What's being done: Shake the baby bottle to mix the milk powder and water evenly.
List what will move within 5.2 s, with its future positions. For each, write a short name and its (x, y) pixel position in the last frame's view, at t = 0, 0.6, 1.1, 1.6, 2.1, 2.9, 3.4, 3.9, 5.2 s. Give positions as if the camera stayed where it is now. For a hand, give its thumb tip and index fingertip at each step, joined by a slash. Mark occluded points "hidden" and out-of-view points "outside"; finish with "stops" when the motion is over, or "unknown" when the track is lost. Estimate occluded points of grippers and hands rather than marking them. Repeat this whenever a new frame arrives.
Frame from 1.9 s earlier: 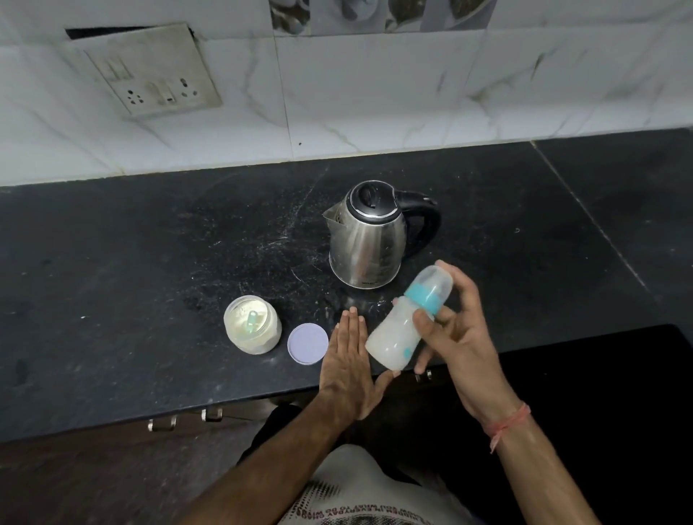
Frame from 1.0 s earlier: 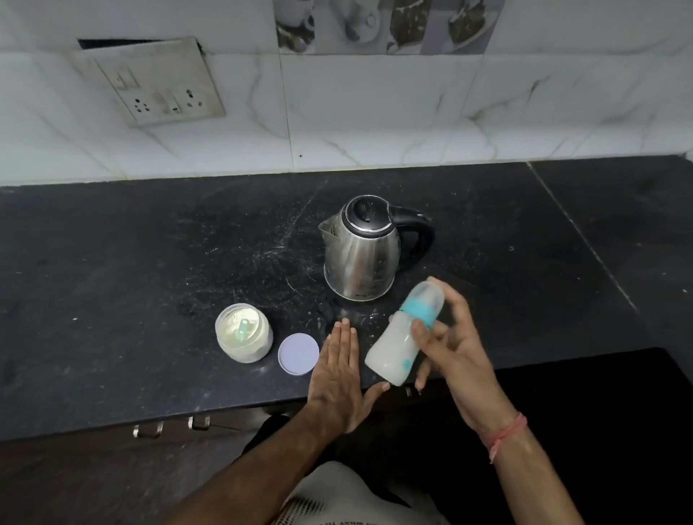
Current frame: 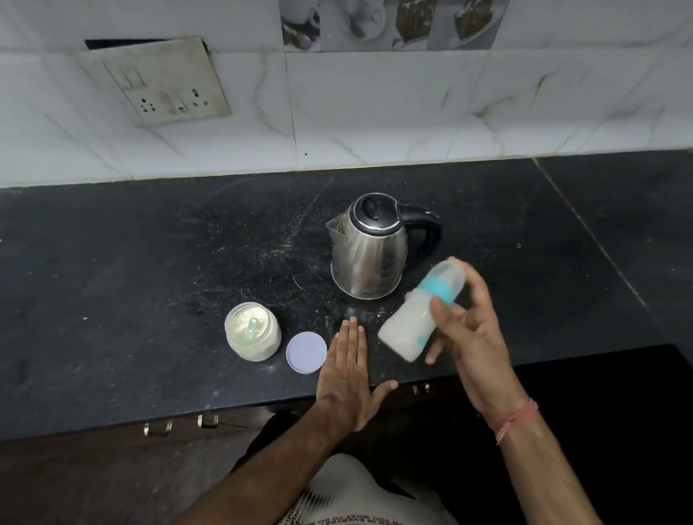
baby bottle with teal collar: (421, 311) (401, 317) (407, 319) (431, 325) (429, 330) (425, 337) (419, 331) (426, 329) (408, 336)
right hand: (430, 303)/(446, 263) (412, 306)/(432, 266) (409, 318)/(439, 272) (434, 316)/(452, 286) (439, 320)/(452, 289) (431, 332)/(450, 296) (428, 326)/(443, 289) (435, 323)/(450, 286) (416, 327)/(429, 288)

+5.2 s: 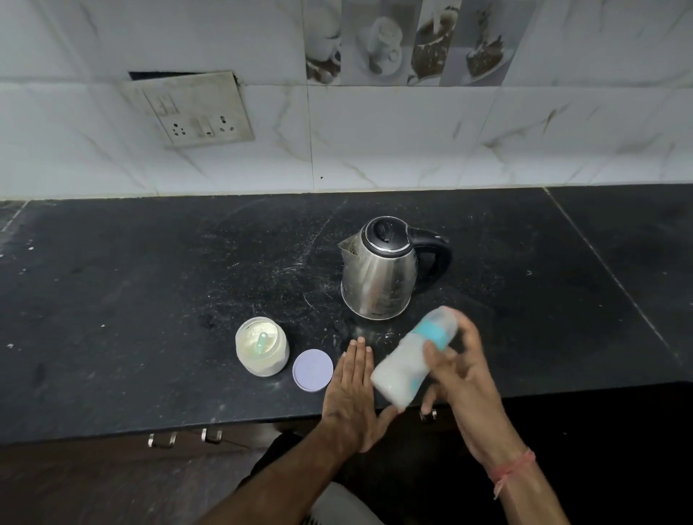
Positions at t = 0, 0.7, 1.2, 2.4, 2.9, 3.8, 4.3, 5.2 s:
baby bottle with teal collar: (415, 357) (414, 357) (421, 350) (443, 346) (432, 350) (429, 359) (439, 354) (405, 369)
right hand: (423, 348)/(437, 310) (422, 350)/(433, 317) (432, 341)/(436, 315) (452, 340)/(465, 317) (447, 342)/(456, 321) (436, 354)/(453, 332) (452, 346)/(461, 322) (415, 352)/(425, 318)

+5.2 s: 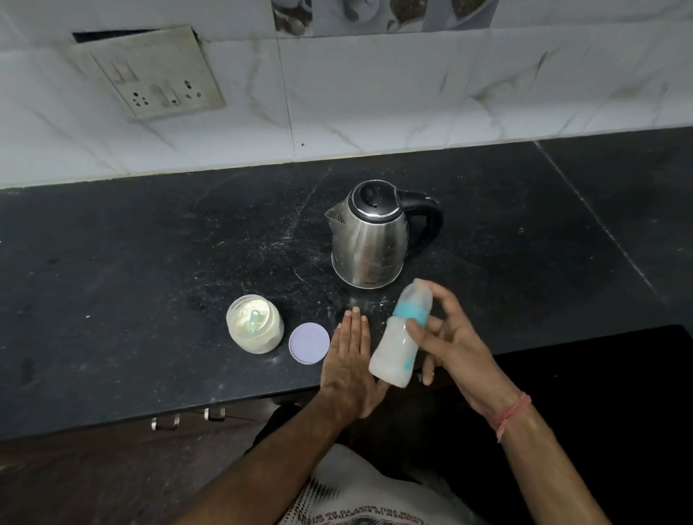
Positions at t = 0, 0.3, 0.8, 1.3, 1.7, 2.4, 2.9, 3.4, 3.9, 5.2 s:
baby bottle with teal collar: (402, 334) (412, 319) (427, 318) (452, 305) (428, 320) (436, 333) (420, 345) (413, 344) (408, 345) (416, 324)
right hand: (411, 317)/(419, 282) (423, 306)/(430, 267) (443, 304)/(449, 273) (472, 293)/(477, 257) (442, 302)/(453, 263) (447, 323)/(464, 284) (432, 328)/(440, 290) (426, 328)/(438, 287) (422, 328)/(431, 287) (421, 317)/(438, 279)

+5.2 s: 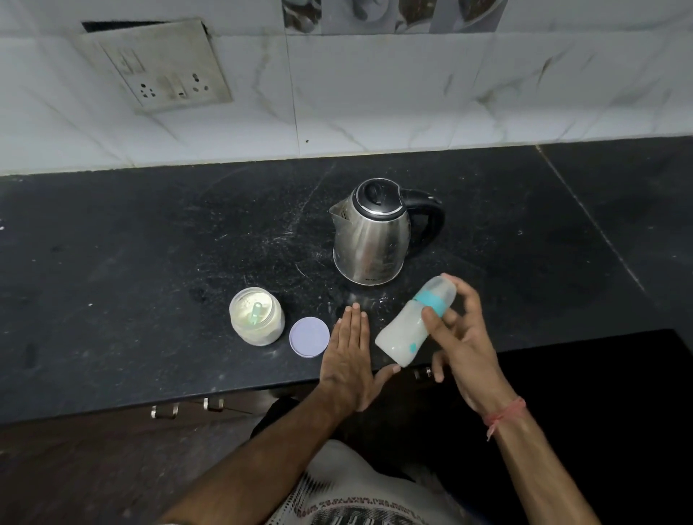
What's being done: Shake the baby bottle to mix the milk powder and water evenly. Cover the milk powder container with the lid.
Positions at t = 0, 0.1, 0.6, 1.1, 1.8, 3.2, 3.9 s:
round lavender lid: (310, 337) (310, 337) (310, 337) (310, 337) (305, 336) (298, 311) (298, 311)
clear jar of milk powder: (257, 316) (257, 316) (257, 316) (257, 316) (255, 315) (297, 329) (299, 326)
left hand: (395, 362)/(359, 312) (396, 363)/(360, 312) (400, 351)/(360, 305) (381, 331)/(354, 287) (288, 324)/(219, 298) (318, 337)/(288, 304) (323, 337)/(288, 307)
right hand: (422, 313)/(439, 277) (417, 312)/(440, 274) (404, 320)/(425, 283) (392, 329)/(420, 279) (293, 358)/(298, 307) (282, 334)/(278, 297) (276, 323)/(334, 325)

